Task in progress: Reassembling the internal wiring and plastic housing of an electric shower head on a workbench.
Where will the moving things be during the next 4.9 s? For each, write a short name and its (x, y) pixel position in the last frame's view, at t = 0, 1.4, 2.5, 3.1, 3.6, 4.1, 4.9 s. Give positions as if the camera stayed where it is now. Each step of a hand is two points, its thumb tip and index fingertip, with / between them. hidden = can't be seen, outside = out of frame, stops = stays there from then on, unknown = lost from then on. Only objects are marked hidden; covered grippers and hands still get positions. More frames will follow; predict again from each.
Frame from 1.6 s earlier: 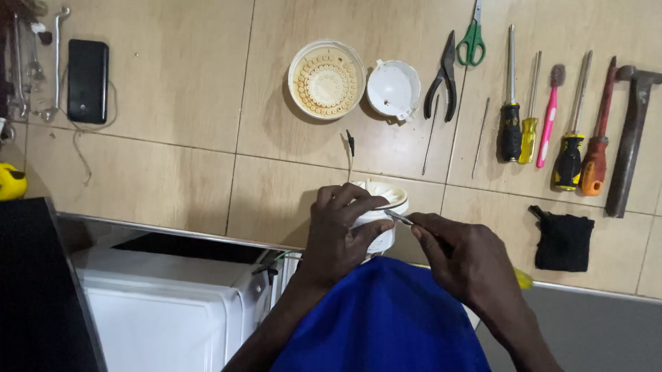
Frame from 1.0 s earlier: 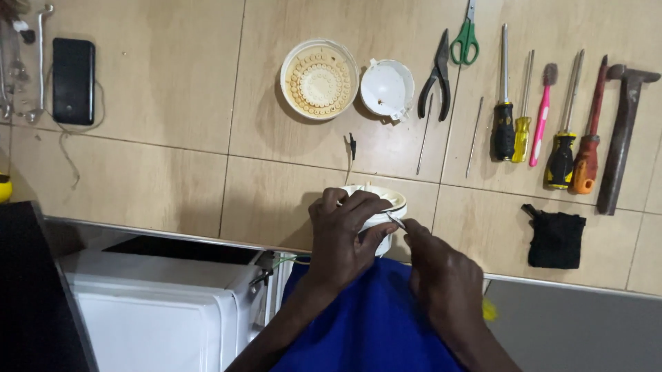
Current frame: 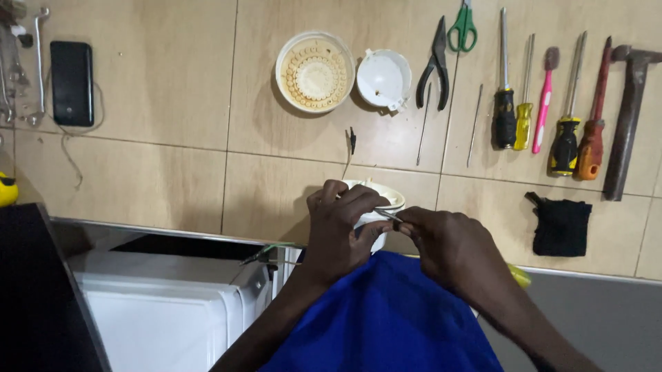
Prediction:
white shower head housing with wires: (372, 222) (355, 223) (373, 225) (379, 231) (387, 232) (403, 228) (412, 231)
round white ribbed cover: (372, 195) (359, 191) (354, 218) (364, 226) (368, 230) (379, 199) (393, 198)
black rubber O-ring: (385, 207) (365, 197) (338, 170) (313, 170) (278, 138) (284, 151) (284, 151)
long yellow-handled flat screwdriver: (453, 245) (416, 220) (428, 231) (440, 246) (438, 256) (445, 231) (450, 241)
left hand: (391, 225)/(388, 204) (356, 193)/(353, 199) (298, 154)/(317, 169) (256, 136)/(275, 147) (253, 124)/(267, 129) (382, 235)/(381, 230) (374, 231)/(387, 220)
right hand: (411, 234)/(401, 228) (365, 234)/(393, 164) (366, 265)/(390, 176) (370, 271)/(402, 186) (378, 269)/(415, 197) (381, 257)/(428, 169) (384, 251)/(440, 176)

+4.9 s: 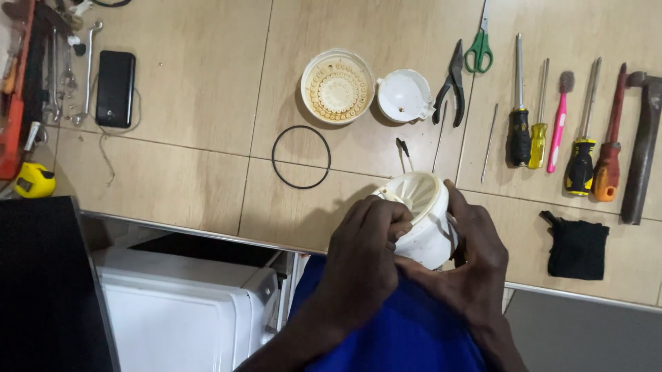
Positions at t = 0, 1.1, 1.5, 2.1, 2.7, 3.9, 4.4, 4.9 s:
white shower head housing with wires: (424, 236) (435, 252) (430, 252) (440, 237) (426, 245) (430, 237) (420, 240) (421, 245)
round white ribbed cover: (407, 204) (416, 222) (411, 222) (420, 212) (409, 212) (406, 217) (408, 213) (398, 223)
long yellow-handled flat screwdriver: (460, 248) (468, 263) (465, 263) (468, 255) (450, 270) (450, 264) (445, 275) (448, 271)
left hand: (387, 233)/(400, 223) (387, 263)/(400, 246) (382, 254)/(395, 238) (432, 249)/(432, 227) (400, 227)/(407, 228) (402, 255)/(415, 239) (389, 230)/(398, 230) (418, 255)/(406, 242)
right hand: (395, 255)/(452, 186) (405, 276)/(451, 199) (403, 271)/(452, 201) (416, 257)/(439, 198) (398, 265)/(445, 204) (403, 261)/(439, 206) (397, 271)/(440, 215) (405, 279)/(428, 218)

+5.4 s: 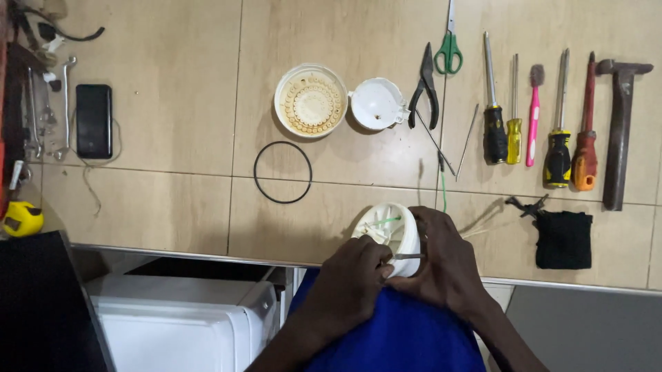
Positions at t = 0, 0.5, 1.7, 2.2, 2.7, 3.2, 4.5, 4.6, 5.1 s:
white shower head housing with wires: (405, 251) (404, 260) (407, 250) (377, 237) (368, 239) (370, 242) (364, 235) (363, 233) (352, 231)
round white ribbed cover: (382, 234) (386, 237) (396, 244) (374, 233) (367, 236) (369, 239) (347, 225) (342, 223) (340, 226)
long yellow-handled flat screwdriver: (432, 256) (427, 270) (445, 256) (468, 226) (454, 248) (425, 259) (469, 217) (463, 217) (441, 223)
left hand: (388, 272)/(386, 261) (384, 253)/(383, 261) (396, 245)/(398, 233) (385, 233)/(378, 223) (373, 239)/(372, 224) (371, 244)/(372, 226) (347, 220)/(343, 214) (339, 216)/(337, 212) (340, 226)/(332, 216)
right hand: (386, 280)/(410, 212) (380, 287)/(414, 212) (396, 285)/(419, 207) (462, 229)/(458, 213) (447, 248)/(436, 249) (407, 252)/(414, 274) (464, 210)/(473, 190) (454, 210)/(467, 198) (403, 245)/(412, 193)

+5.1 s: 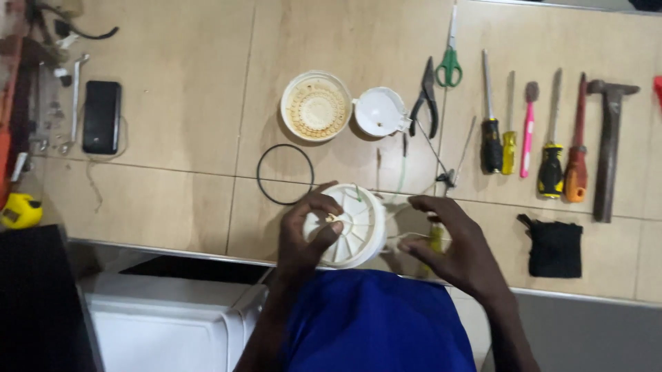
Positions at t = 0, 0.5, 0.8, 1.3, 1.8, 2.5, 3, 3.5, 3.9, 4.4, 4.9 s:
white shower head housing with wires: (354, 229) (326, 230) (328, 234) (328, 231) (330, 228) (325, 232) (323, 230) (322, 234) (328, 230) (348, 230) (367, 237)
round white ribbed cover: (342, 224) (323, 227) (327, 232) (327, 228) (329, 225) (322, 229) (321, 227) (320, 232) (320, 225) (339, 215) (357, 223)
long yellow-handled flat screwdriver: (439, 225) (413, 219) (421, 220) (525, 226) (496, 226) (492, 236) stops
thin metal rod: (431, 151) (431, 151) (431, 151) (431, 151) (431, 151) (446, 167) (449, 167) (446, 155) stops
left hand: (343, 224)/(335, 215) (323, 228)/(316, 221) (328, 232)/(324, 223) (327, 227)/(323, 218) (331, 223)/(325, 215) (325, 226)/(321, 219) (322, 224)/(318, 215) (319, 228)/(316, 219) (317, 222)/(314, 213) (327, 220)/(331, 198) (369, 270)/(357, 209)
right hand: (402, 247)/(411, 196) (414, 209)/(427, 235) (433, 209)/(432, 213) (514, 217)/(509, 222) (486, 226)/(496, 219) (445, 170)/(443, 161) (450, 194)/(453, 183) (407, 206)/(418, 176) (348, 254)/(354, 214) (337, 258)/(360, 195) (345, 261)/(370, 201)

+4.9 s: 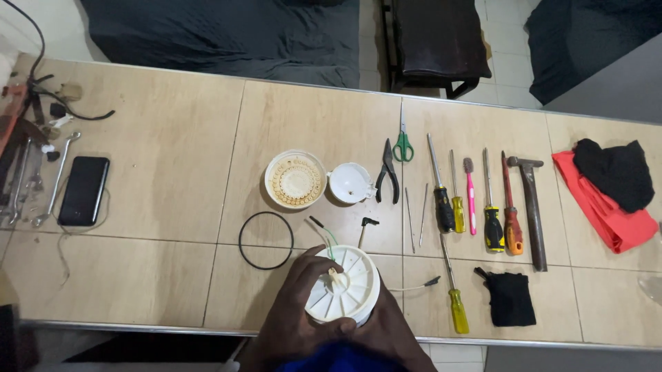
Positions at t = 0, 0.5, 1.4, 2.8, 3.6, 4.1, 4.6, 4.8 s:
white shower head housing with wires: (350, 296) (351, 302) (357, 321) (369, 336) (369, 353) (369, 356) (364, 339) (360, 344)
round white ribbed cover: (339, 283) (334, 285) (338, 300) (349, 327) (350, 354) (349, 353) (344, 337) (340, 338)
left hand: (354, 326)/(340, 271) (339, 315)/(333, 272) (340, 320)/(335, 282) (354, 354)/(365, 293) outside/(350, 315) (367, 360)/(346, 324) (353, 355)/(351, 288) (335, 355)/(348, 292)
right hand: (331, 321)/(348, 262) (329, 328)/(351, 264) (338, 349)/(356, 282) (346, 364)/(363, 288) (361, 366)/(362, 307) (364, 361)/(356, 312) (370, 340)/(365, 304) (350, 366)/(353, 298)

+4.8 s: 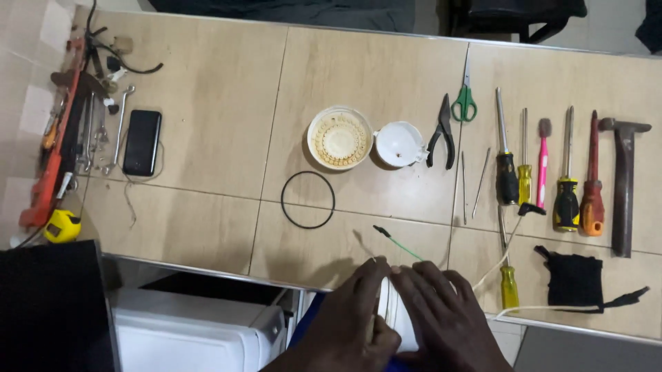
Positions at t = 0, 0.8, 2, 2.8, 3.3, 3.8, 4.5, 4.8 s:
white shower head housing with wires: (401, 318) (411, 330) (411, 328) (423, 327) (413, 319) (416, 310) stops
round white ribbed cover: (381, 310) (384, 325) (383, 318) (380, 310) (372, 300) (372, 298) (375, 283) (371, 282)
left hand: (375, 327)/(393, 266) (413, 364)/(395, 291) (395, 354)/(390, 281) (391, 348)/(387, 264) (377, 305)/(387, 258) (382, 318)/(381, 255) (395, 279)/(382, 251) (386, 278)/(383, 249)
right hand: (389, 335)/(397, 271) (393, 346)/(400, 282) (395, 348)/(407, 282) (397, 344)/(409, 281) (397, 353)/(406, 267) (399, 347)/(408, 262) (396, 331)/(402, 256) (398, 330)/(404, 260)

